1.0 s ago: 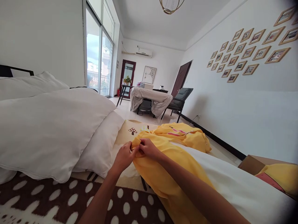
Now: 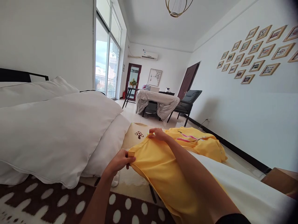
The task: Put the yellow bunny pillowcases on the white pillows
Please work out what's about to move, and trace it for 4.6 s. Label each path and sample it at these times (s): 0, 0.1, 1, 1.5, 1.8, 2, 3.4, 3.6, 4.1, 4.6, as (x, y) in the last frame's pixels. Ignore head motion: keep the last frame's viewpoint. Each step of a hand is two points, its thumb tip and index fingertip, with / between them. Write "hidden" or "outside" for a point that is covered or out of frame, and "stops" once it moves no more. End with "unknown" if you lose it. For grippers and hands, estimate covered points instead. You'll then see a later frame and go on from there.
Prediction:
yellow pillowcase: (161, 171) (160, 169) (175, 172) (189, 180) (188, 183) (185, 183) (189, 201) (187, 200) (181, 180) (186, 183)
left hand: (138, 160)/(132, 164) (138, 160)/(134, 164) (137, 150)/(140, 146) (141, 148)/(143, 141) (141, 149)/(143, 143) (140, 151)/(141, 148) (144, 160)/(141, 161) (141, 157)/(138, 157) (134, 148)/(134, 144) (134, 150)/(135, 147)
right hand: (148, 136)/(150, 135) (148, 132)/(150, 133) (150, 183)/(160, 181) (191, 194)/(190, 194) (201, 215)/(193, 214) (210, 209)/(204, 212) (175, 168)/(186, 173) (171, 166)/(177, 171) (190, 196)/(197, 197) (216, 210)/outside

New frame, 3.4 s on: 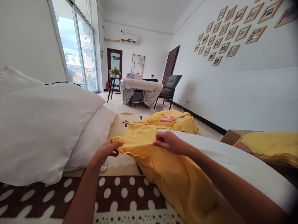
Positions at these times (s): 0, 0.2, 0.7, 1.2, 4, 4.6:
yellow pillowcase: (163, 165) (163, 165) (158, 151) (162, 152) (158, 162) (152, 124)
white pillow: (226, 162) (226, 162) (226, 162) (226, 162) (228, 163) (262, 152)
left hand: (125, 143)/(124, 144) (123, 141)/(121, 142) (116, 135)/(116, 131) (117, 136)/(118, 133) (124, 145)/(125, 145) unknown
right hand: (152, 143)/(161, 145) (151, 143)/(156, 145) (165, 161)/(170, 161) (180, 164)/(195, 170) (172, 130)/(174, 134) (211, 107)/(216, 116)

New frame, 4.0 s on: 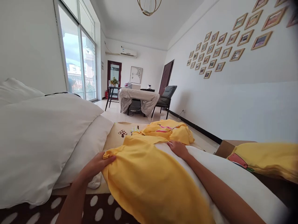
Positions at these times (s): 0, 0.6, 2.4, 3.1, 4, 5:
yellow pillowcase: (154, 177) (148, 137) (159, 164) (155, 183) (145, 194) (146, 178)
white pillow: (221, 177) (243, 168) (272, 167) hidden hidden hidden
right hand: (168, 142)/(170, 145) (200, 122)/(205, 130) (154, 131)/(160, 140) (151, 162)/(142, 158) (130, 166)/(130, 170) (139, 138)/(143, 146)

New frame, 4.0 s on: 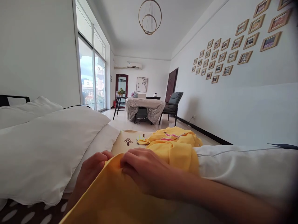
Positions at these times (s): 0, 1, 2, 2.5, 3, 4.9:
yellow pillowcase: (137, 196) (140, 183) (145, 197) (145, 175) (148, 175) (140, 184)
white pillow: (226, 174) (226, 178) (232, 179) (230, 172) (228, 176) (216, 177)
left hand: (105, 163)/(106, 169) (121, 166)/(125, 157) (127, 168)/(126, 166) (122, 163)/(124, 153) (120, 159)/(126, 154) unknown
right hand: (125, 170)/(125, 173) (135, 146)/(139, 153) (129, 180)/(132, 180) (144, 141)/(146, 147) (150, 135)/(162, 143) (127, 144)/(132, 150)

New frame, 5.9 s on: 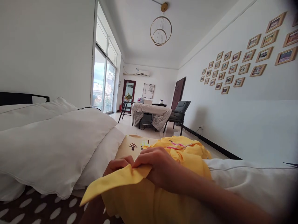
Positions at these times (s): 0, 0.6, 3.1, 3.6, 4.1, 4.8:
yellow pillowcase: (156, 196) (159, 189) (154, 192) (150, 182) (152, 184) (154, 170)
white pillow: (230, 187) (231, 184) (222, 182) (222, 183) (225, 183) (216, 183)
right hand: (141, 169)/(132, 174) (139, 156)/(135, 159) (138, 160)/(141, 167) (142, 148)/(145, 152) (144, 159)/(149, 152) (149, 141)/(156, 144)

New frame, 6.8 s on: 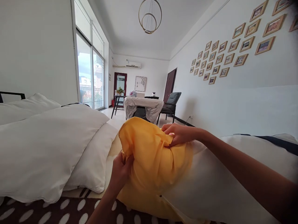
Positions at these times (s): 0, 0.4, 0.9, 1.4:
yellow pillowcase: (151, 162) (151, 165) (149, 160) (146, 169)
white pillow: (217, 180) (216, 182) (215, 180) (212, 184)
left hand: (134, 154)/(132, 156) (127, 152)/(127, 158) (122, 146)/(122, 144) (123, 150)/(122, 152)
right hand: (165, 147)/(164, 143) (166, 141)/(164, 141) (180, 129)/(193, 133) unknown

